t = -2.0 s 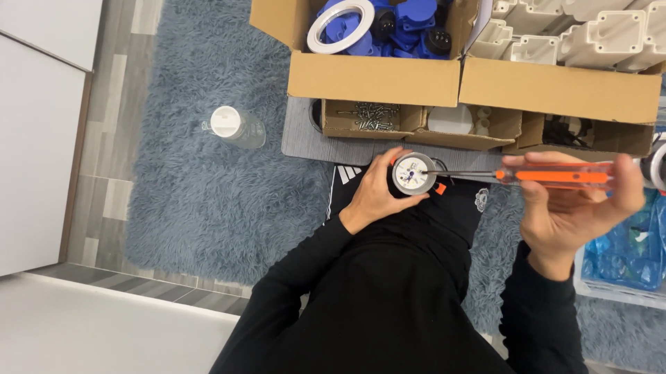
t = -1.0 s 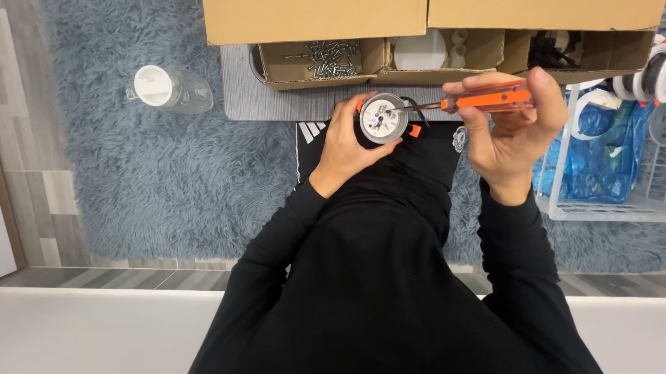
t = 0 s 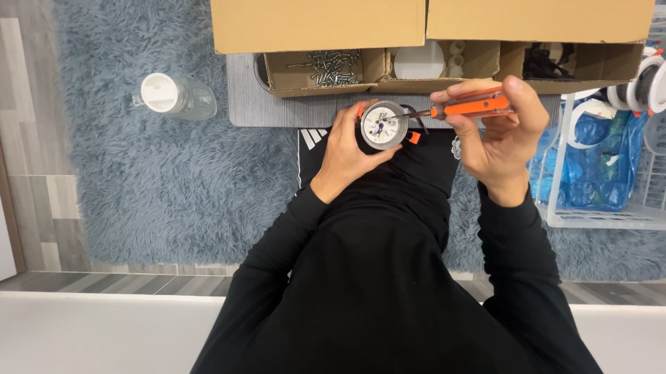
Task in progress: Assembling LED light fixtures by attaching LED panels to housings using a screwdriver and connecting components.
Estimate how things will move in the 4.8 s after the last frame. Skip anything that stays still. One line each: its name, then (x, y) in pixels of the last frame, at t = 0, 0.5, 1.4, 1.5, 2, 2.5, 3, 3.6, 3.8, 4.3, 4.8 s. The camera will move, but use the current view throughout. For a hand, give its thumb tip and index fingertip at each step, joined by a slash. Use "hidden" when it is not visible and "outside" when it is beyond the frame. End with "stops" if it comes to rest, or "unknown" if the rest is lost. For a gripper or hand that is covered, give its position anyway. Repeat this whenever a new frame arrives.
orange-handled screwdriver: (455, 109) (453, 114) (435, 105) (432, 117) (469, 140) (459, 136) (443, 145) (439, 149) (476, 142) (447, 135) (445, 135)
right hand: (445, 116)/(506, 85) (444, 120)/(500, 92) (428, 109)/(489, 62) (425, 116)/(481, 76) (481, 146)/(554, 143) (464, 142)/(521, 121) (442, 156)/(465, 151) (434, 157)/(493, 134) (486, 145)/(561, 140) (450, 142)/(504, 123) (445, 145)/(497, 123)

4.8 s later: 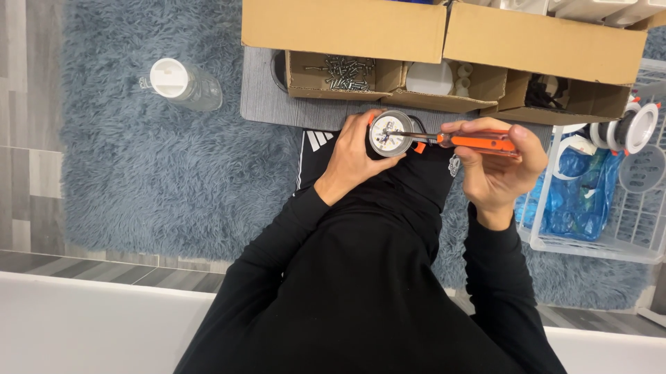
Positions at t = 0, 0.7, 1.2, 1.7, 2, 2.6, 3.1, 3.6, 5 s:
orange-handled screwdriver: (460, 140) (472, 192) outside (487, 291) (446, 337) (456, 256) (450, 257) (441, 253) (474, 287)
round metal LED housing with orange clips: (390, 133) (392, 129) (392, 133) (375, 164) (377, 174) (393, 160) (389, 158) (389, 154) (404, 168)
left hand: (398, 154)/(380, 112) (404, 147)/(382, 107) (404, 150)/(383, 111) (394, 189)/(374, 136) (395, 195)/(375, 147) (379, 179)/(350, 164) (374, 168)/(352, 151) (377, 161)/(356, 154) (395, 179)/(396, 162)
right hand: (457, 151)/(513, 132) (437, 155)/(452, 150) (433, 164)/(466, 153) (434, 184)/(445, 154) (395, 195)/(407, 178) (415, 167)/(427, 167) (408, 170)/(420, 171) (407, 167)/(421, 174) (407, 171)/(419, 161)

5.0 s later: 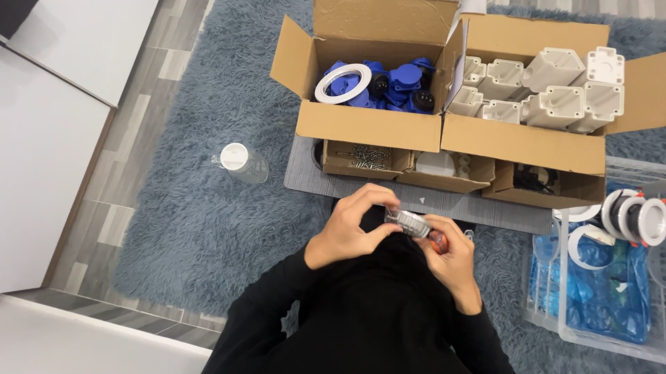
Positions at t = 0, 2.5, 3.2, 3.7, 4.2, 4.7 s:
orange-handled screwdriver: (438, 241) (415, 219) stops
round metal LED housing with orange clips: (409, 222) (411, 60) stops
round metal LED housing with orange clips: (637, 219) hidden (429, 236) (406, 214) (399, 229) (405, 262)
white plastic trim ring: (652, 221) (656, 242) (424, 236) (390, 206) (361, 200) (360, 236)
frosted white diffuser disc: (653, 221) (656, 243) (420, 237) (396, 230) (374, 225) (370, 250)
left hand: (401, 224)/(399, 205) (439, 291)/(445, 283) (413, 272)/(432, 211) (403, 244)/(400, 182) (367, 213)/(377, 181) (357, 252)/(378, 222)
right hand: (413, 234)/(423, 226) (665, 283)/(654, 261) (454, 217)/(433, 207) (408, 227)/(405, 200) (399, 236)/(399, 207) (399, 284)/(404, 248)

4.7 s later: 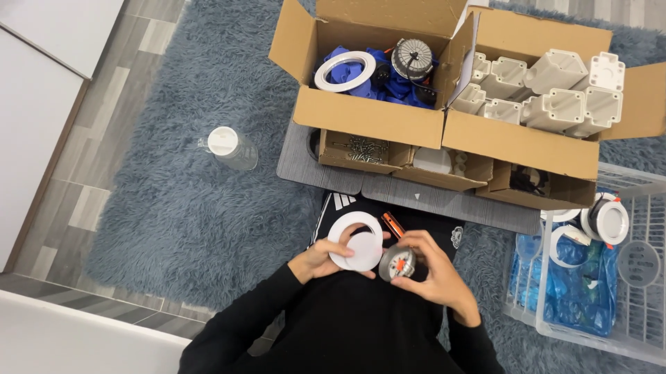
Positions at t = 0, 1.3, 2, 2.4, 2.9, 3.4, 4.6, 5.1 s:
orange-handled screwdriver: (396, 229) (396, 229) (396, 229) (396, 229) (396, 229) (405, 230) (455, 245) (526, 233)
round metal LED housing with orange clips: (398, 264) (385, 234) (385, 234) (385, 234) (385, 234) (385, 234) (390, 233) (387, 215)
white plastic trim ring: (356, 241) (364, 204) (399, 205) (403, 199) (397, 222) (355, 74) (340, 65) (340, 65)
frosted white diffuser disc: (363, 251) (446, 194) (438, 163) stops
left hand: (349, 252)/(370, 221) (371, 220)/(374, 182) (382, 218)/(382, 200) (383, 214)/(382, 198) (373, 205)/(375, 200) (344, 81)/(347, 74) (381, 249)/(384, 224) (386, 236)/(369, 221)
right hand: (390, 284)/(396, 249) (463, 199)/(469, 198) (426, 216)/(433, 208) (424, 216)/(427, 210) (409, 229)/(414, 214) (397, 239)/(404, 225) (444, 261)/(451, 258) (541, 259)/(616, 248)

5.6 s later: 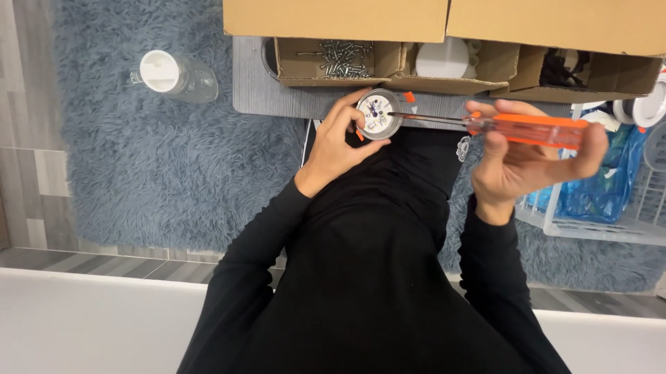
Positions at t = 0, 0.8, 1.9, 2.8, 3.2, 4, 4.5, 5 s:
orange-handled screwdriver: (499, 126) (476, 110) (459, 109) (477, 125) (472, 124) (462, 134) (457, 120) (449, 118)
right hand: (501, 122)/(593, 136) (473, 106)/(547, 107) (446, 103)/(536, 67) (477, 115)/(560, 103) (467, 118)/(547, 103) (456, 143)/(521, 121) (458, 121)/(533, 101) (443, 123)/(508, 90)

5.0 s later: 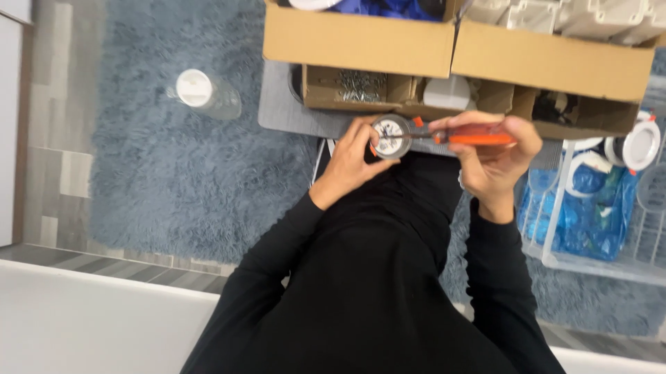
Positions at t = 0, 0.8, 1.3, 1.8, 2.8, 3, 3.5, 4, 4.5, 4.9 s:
orange-handled screwdriver: (456, 136) (439, 148) (584, 195) (531, 192) (498, 206) (500, 204) (522, 210) (512, 220) (518, 227) (524, 169)
round metal LED housing with orange clips: (390, 136) (386, 142) (386, 164) (369, 154) (367, 153) (366, 151) (363, 150) (364, 148) (368, 152) (371, 162)
left hand: (396, 159)/(372, 146) (393, 164)/(366, 153) (387, 187)/(374, 151) (350, 160)/(369, 112) (363, 158)/(357, 109) (361, 158)/(355, 109) (357, 156)/(352, 102) (361, 155)/(351, 99) (367, 164)/(355, 96) (365, 163)/(372, 108)
right hand: (449, 143)/(507, 115) (436, 149)/(505, 121) (553, 194)/outside (534, 191)/(648, 215) (551, 226)/(499, 205) (525, 229)/(549, 225) (529, 226)/(637, 239) (540, 244)/(548, 229) (538, 240)/(596, 236) (503, 171)/(523, 139)

